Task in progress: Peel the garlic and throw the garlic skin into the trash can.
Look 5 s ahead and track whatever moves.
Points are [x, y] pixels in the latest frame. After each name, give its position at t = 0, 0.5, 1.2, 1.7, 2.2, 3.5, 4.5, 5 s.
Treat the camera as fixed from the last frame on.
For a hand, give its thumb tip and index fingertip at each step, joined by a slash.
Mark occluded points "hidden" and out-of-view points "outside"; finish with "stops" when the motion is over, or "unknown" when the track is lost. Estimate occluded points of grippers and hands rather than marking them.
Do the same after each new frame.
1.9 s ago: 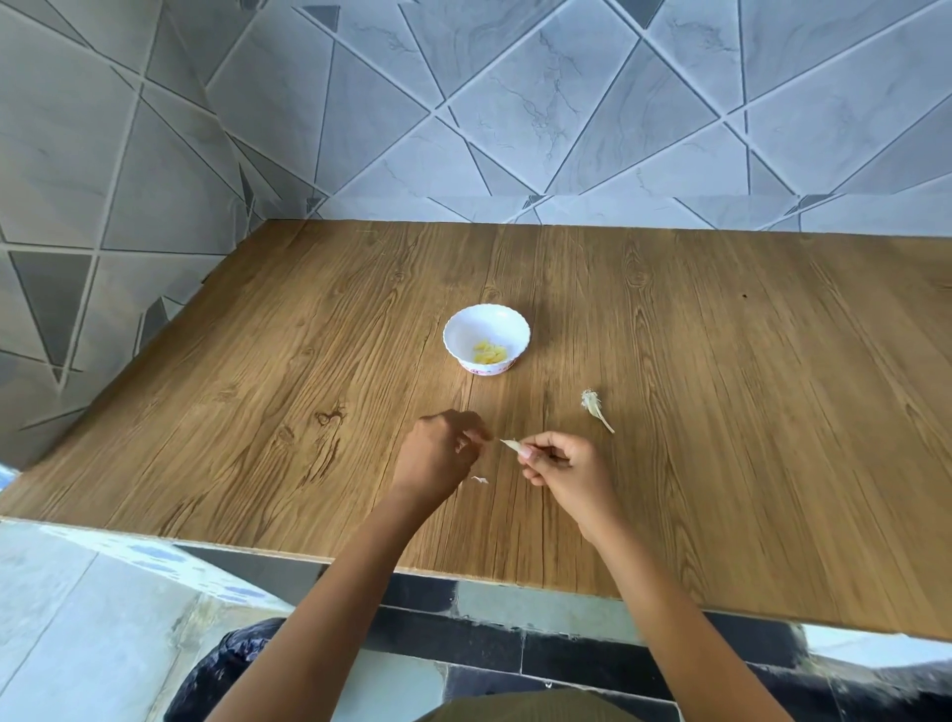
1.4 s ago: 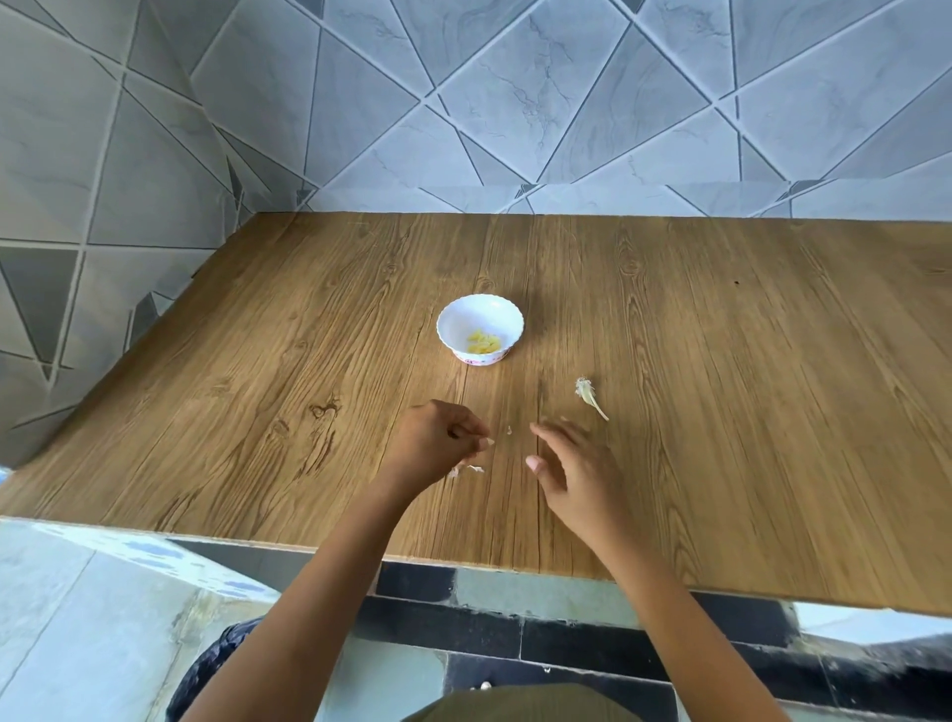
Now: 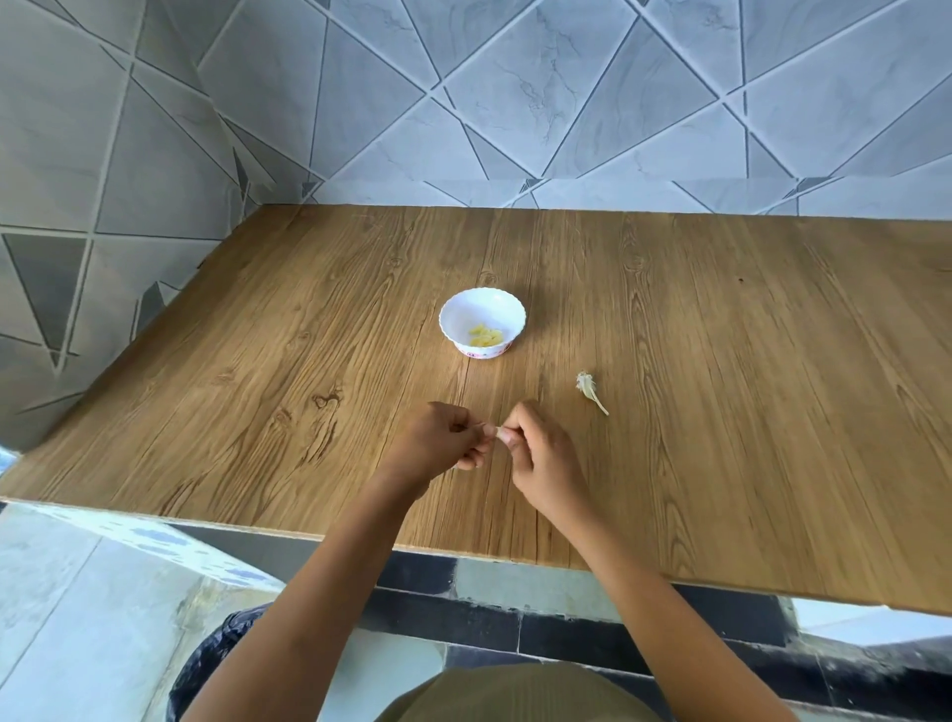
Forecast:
garlic clove: [495, 430] [508, 422] [511, 419] [500, 413] [495, 419] [501, 426] [432, 387] [434, 390]
left hand: [493, 429]/[491, 443] [507, 419]/[508, 415] [500, 418]/[496, 424] [488, 416]/[492, 427] [481, 422]/[481, 423] [489, 423]/[495, 431] [425, 388]/[424, 385] [466, 450]/[509, 442]
right hand: [513, 426]/[513, 439] [510, 429]/[501, 433] [526, 420]/[529, 437] [524, 416]/[518, 431] [502, 423]/[497, 419] [508, 435]/[506, 423] [544, 453]/[559, 432] [546, 455]/[560, 432]

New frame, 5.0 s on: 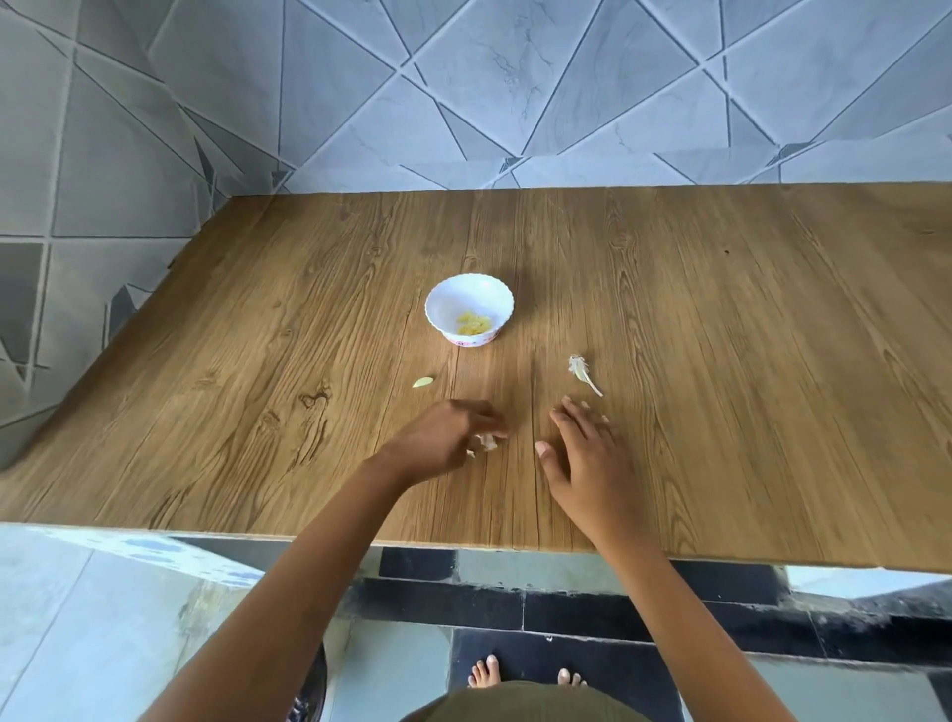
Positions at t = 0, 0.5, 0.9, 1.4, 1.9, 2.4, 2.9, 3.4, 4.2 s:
bits of garlic skin: [485, 442] [520, 447] [556, 452] [575, 446] [572, 449] [561, 459] [341, 593] outside hidden
left hand: [461, 441]/[503, 430] [457, 465]/[470, 457] [518, 431]/[553, 428] [456, 410]/[478, 410] [478, 404]/[477, 410] [511, 421]/[527, 415] [282, 574]/[289, 553] outside [240, 672]/[244, 654]
right hand: [542, 441]/[554, 417] [544, 412]/[528, 397] [535, 417]/[528, 411] [556, 412]/[535, 402] [558, 412]/[536, 405] [547, 413]/[528, 406] [368, 494]/[341, 505] [99, 698]/[66, 721] [241, 655]/[232, 687]

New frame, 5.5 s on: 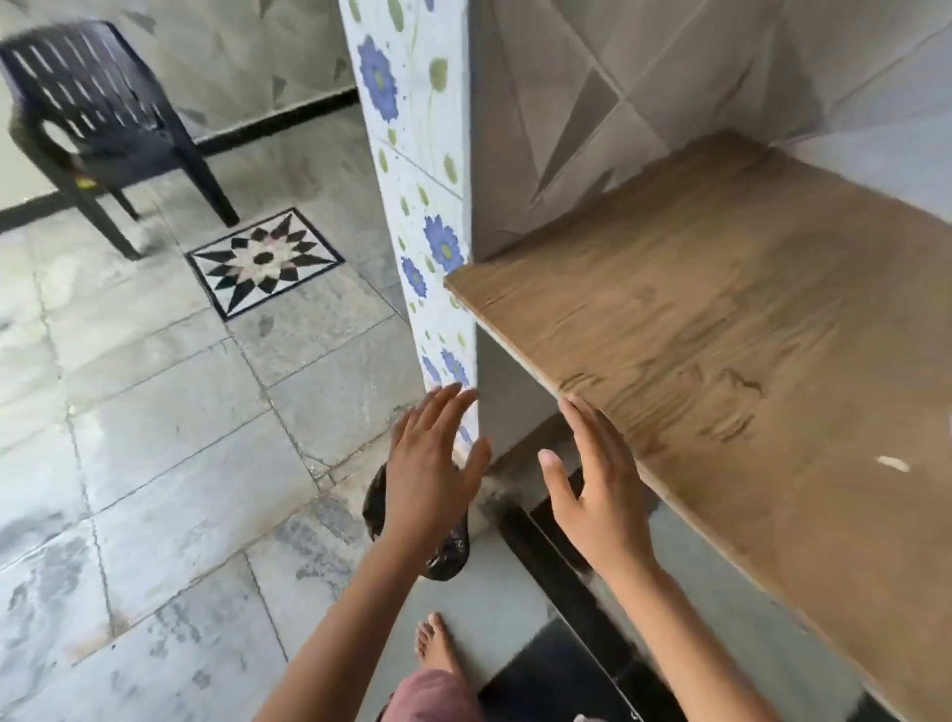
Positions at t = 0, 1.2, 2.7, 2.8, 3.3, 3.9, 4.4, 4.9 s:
left hand: [488, 434]/[478, 391] outside outside outside outside outside outside outside
right hand: [548, 444]/[560, 399] outside outside outside outside outside outside outside

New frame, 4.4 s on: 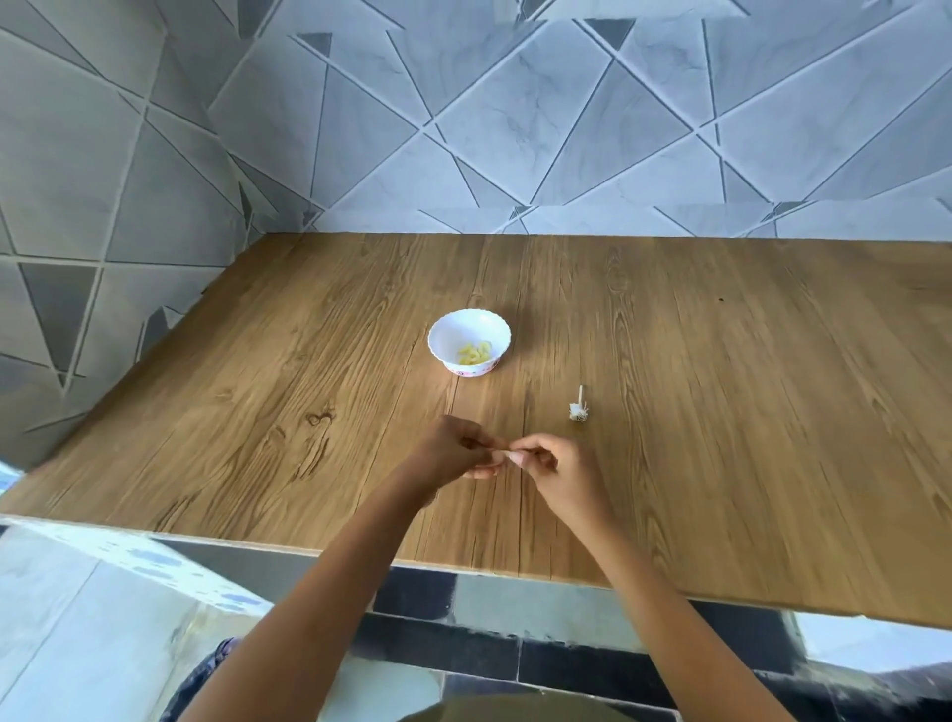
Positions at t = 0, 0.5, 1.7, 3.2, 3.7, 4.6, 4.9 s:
garlic clove: [506, 453] [504, 446] [499, 435] [513, 437] stops
left hand: [500, 460]/[503, 455] [505, 441]/[505, 455] [493, 442]/[493, 436] [503, 441]/[504, 441] [504, 433]/[505, 428] stops
right hand: [512, 454]/[508, 449] [520, 439]/[520, 452] [512, 441]/[508, 436] [522, 440]/[512, 435] [519, 436]/[515, 432] [517, 451]/[510, 442] [528, 440]/[519, 449]

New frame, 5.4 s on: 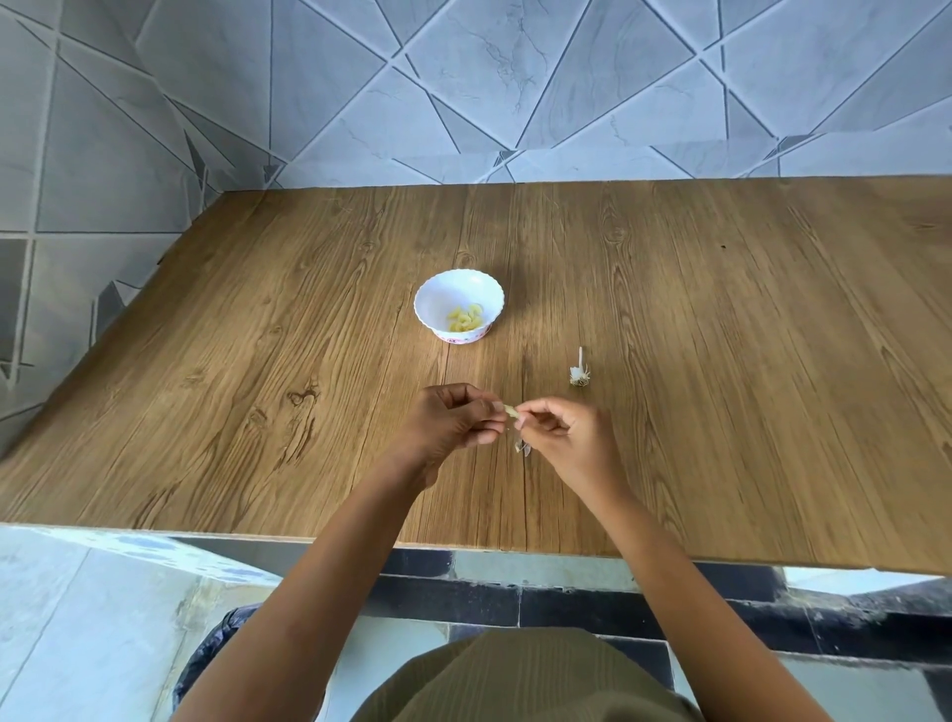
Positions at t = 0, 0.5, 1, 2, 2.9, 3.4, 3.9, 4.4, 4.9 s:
garlic clove: [510, 411] [504, 413] [500, 406] [420, 373] stops
garlic bulb core with stalk: [579, 374] [579, 374] [579, 374] [579, 374] [579, 374] [584, 369] [589, 364] [608, 424] [387, 484]
bits of garlic skin: [522, 448] [522, 448] [522, 448] [522, 448] [626, 444] [684, 442] [717, 431] [664, 429] [371, 498]
left hand: [499, 406]/[503, 408] [494, 404]/[497, 413] [495, 402]/[494, 411] [415, 372]/[411, 371] [532, 421]/[544, 421] [615, 399]/[620, 395] [582, 376]/[591, 369] [589, 412]/[612, 398] [297, 518]/[300, 495]
right hand: [518, 420]/[513, 415] [508, 421]/[512, 416] [518, 412]/[528, 426] [550, 450]/[560, 424] [614, 412]/[592, 393] [624, 408]/[617, 395] [656, 405]/[635, 389] [603, 397]/[592, 389] [382, 451]/[351, 457]

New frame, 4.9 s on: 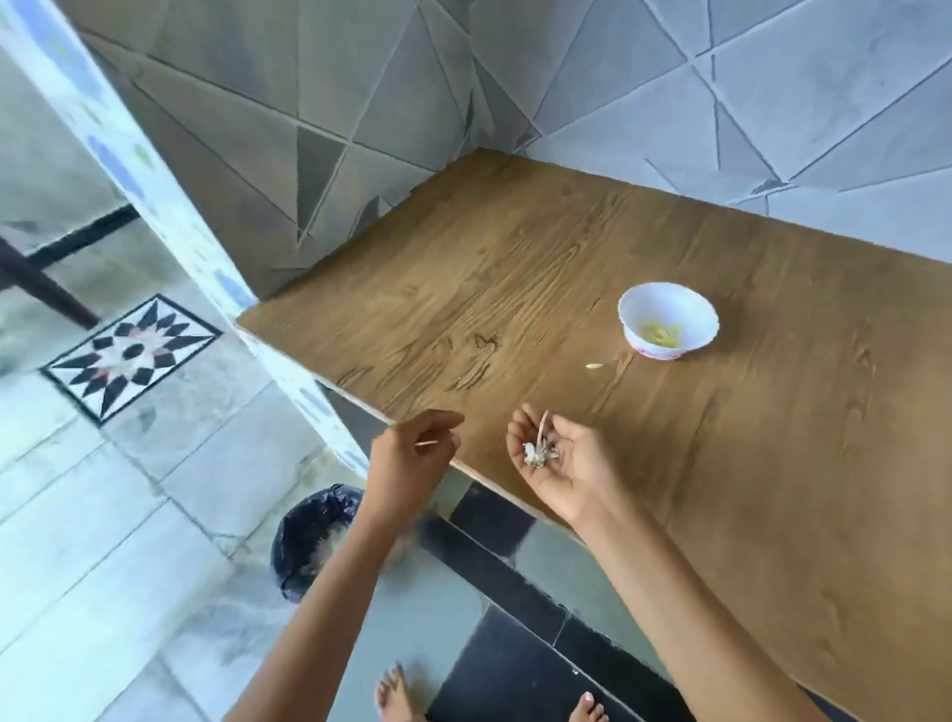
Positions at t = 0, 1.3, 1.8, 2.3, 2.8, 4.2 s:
left hand: [453, 439]/[463, 421] [322, 525]/[326, 512] [319, 546]/[321, 543] [214, 501]/[213, 485] [342, 439]/[341, 398] [664, 321]/[676, 327]
right hand: [542, 419]/[518, 411] [331, 521]/[317, 536] [321, 522]/[324, 523] [266, 487]/[273, 466] [418, 457]/[445, 424] [716, 458]/[742, 453]

